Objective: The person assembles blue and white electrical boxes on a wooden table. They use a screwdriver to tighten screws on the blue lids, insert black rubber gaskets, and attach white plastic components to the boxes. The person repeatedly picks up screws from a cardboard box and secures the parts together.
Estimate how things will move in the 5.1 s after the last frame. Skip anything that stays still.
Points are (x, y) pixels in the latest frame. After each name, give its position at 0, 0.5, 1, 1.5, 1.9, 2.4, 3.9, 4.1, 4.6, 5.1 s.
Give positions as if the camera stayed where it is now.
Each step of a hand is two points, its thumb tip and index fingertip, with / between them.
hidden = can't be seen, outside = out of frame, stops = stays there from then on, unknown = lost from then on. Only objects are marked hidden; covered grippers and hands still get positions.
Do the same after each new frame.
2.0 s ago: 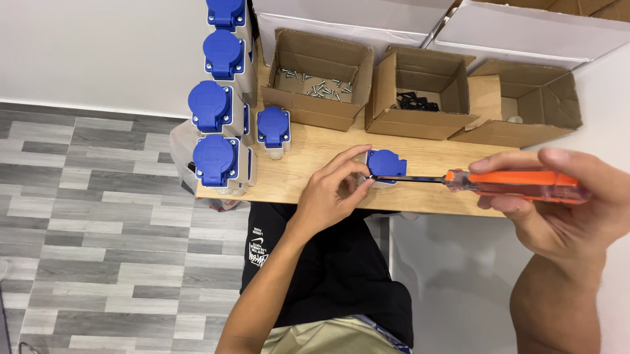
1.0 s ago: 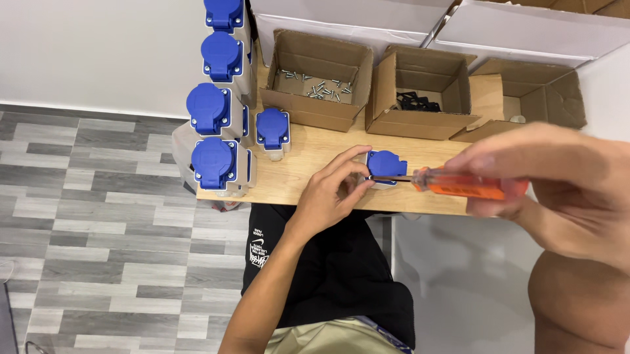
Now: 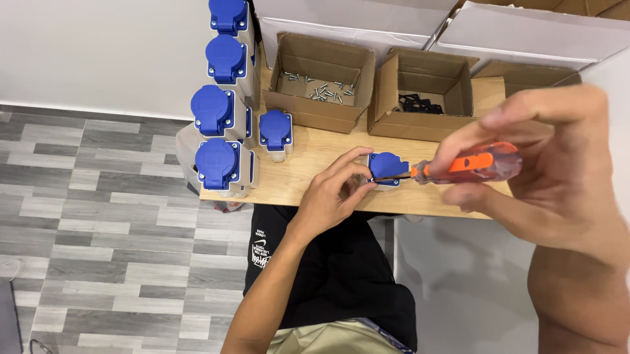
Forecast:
orange-handled screwdriver: (437, 171) (437, 163) (439, 161) (437, 157) (442, 157) (442, 160) (461, 147) (465, 146) (475, 161) (470, 163)
small silver screw: (371, 180) (372, 180) (373, 180) (374, 180) (375, 180) (375, 180) (398, 174) (406, 175) (416, 182) (420, 187)
left hand: (373, 186)/(369, 182) (374, 186)/(369, 182) (374, 187)/(369, 183) (375, 187)/(370, 182) (376, 187)/(371, 183) (377, 188)/(371, 182) (406, 185)/(395, 149) (405, 183)/(392, 151) stops
right hand: (449, 184)/(504, 130) (432, 177)/(495, 135) (440, 173)/(496, 123) (495, 145)/(471, 113) (446, 158)/(521, 112) (450, 172)/(502, 118) (462, 154)/(515, 105) (460, 149)/(512, 102) (468, 165)/(540, 129) (478, 171)/(513, 129)

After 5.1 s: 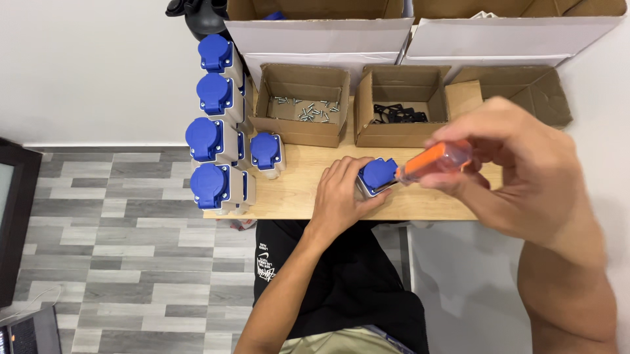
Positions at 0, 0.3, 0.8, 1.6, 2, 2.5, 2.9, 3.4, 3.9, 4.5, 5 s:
orange-handled screwdriver: (415, 168) (415, 165) (425, 173) (502, 132) (502, 133) (495, 134) (491, 135) (492, 134) (491, 132) (484, 151) (448, 118)
small silver screw: (374, 193) (377, 193) (386, 187) (373, 189) stops
small silver screw: hidden hidden hidden hidden hidden hidden (357, 145) (361, 165) stops
left hand: (389, 191)/(371, 161) (389, 192)/(371, 162) (390, 194)/(371, 160) (322, 99)/(318, 96) (315, 112)/(316, 108) (326, 98)/(328, 97) (358, 151)/(356, 142) (358, 169)/(359, 162) stops
right hand: (425, 174)/(446, 135) (422, 164)/(432, 124) (445, 174)/(449, 143) (457, 164)/(474, 139) (462, 158)/(476, 142) (460, 159)/(473, 143) (458, 162)/(468, 149) (457, 163)/(467, 149) (459, 162)/(467, 144) (537, 152)/(541, 132) (493, 109)/(521, 55)

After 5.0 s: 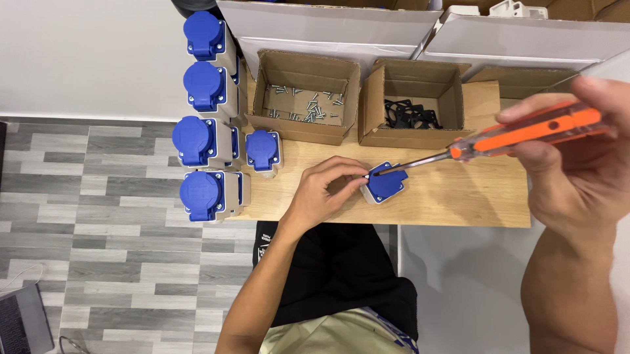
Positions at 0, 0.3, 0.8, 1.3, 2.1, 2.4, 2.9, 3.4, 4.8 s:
orange-handled screwdriver: (478, 145) (454, 143) (438, 141) (426, 142) (395, 147) (398, 148) (395, 146) (408, 137) (336, 144)
small silver screw: (367, 176) (367, 177) (367, 177) (366, 178) (366, 177) (361, 180) (358, 177) (361, 178) (351, 179)
left hand: (366, 181)/(368, 173) (366, 182)/(368, 174) (366, 183)/(368, 173) (365, 182)/(368, 172) (366, 186)/(370, 172) (386, 216)/(370, 171) (387, 204)/(371, 170) stops
right hand: (533, 142)/(578, 86) (490, 135)/(530, 84) (462, 133)/(491, 81) (448, 138)/(468, 85) (430, 131)/(423, 92) (415, 148)/(436, 97) (446, 134)/(397, 115) (403, 136)/(438, 86) (339, 144)/(299, 113)

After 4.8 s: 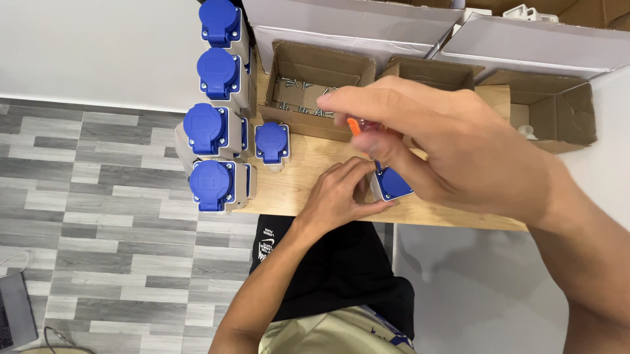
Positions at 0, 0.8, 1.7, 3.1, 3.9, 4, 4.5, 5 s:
orange-handled screwdriver: (365, 136) (373, 144) (397, 160) (461, 179) (456, 185) (454, 185) stops
small silver screw: (379, 172) (381, 171) hidden (406, 182) (401, 183) stops
left hand: (394, 203)/(378, 169) (394, 203)/(377, 167) (393, 199)/(386, 161) (392, 189)/(404, 158) stops
right hand: (368, 135)/(330, 102) (386, 125)/(340, 113) (396, 158)/(377, 127) (509, 189)/(479, 171) (502, 195)/(485, 174) (483, 213)/(489, 163) (506, 180)/(487, 166) (509, 192)/(474, 168)

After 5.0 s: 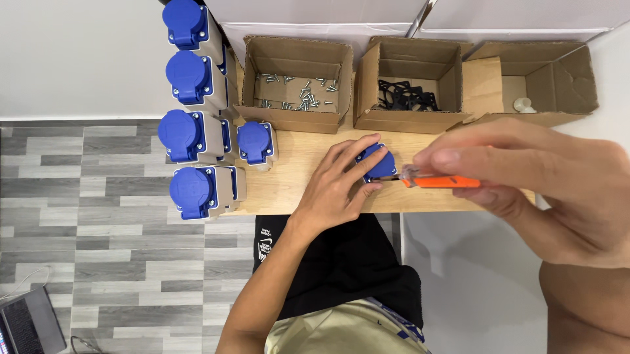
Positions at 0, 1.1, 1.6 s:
right hand: (485, 177)/(444, 155) (462, 183)/(442, 158) (430, 200)/(453, 161)

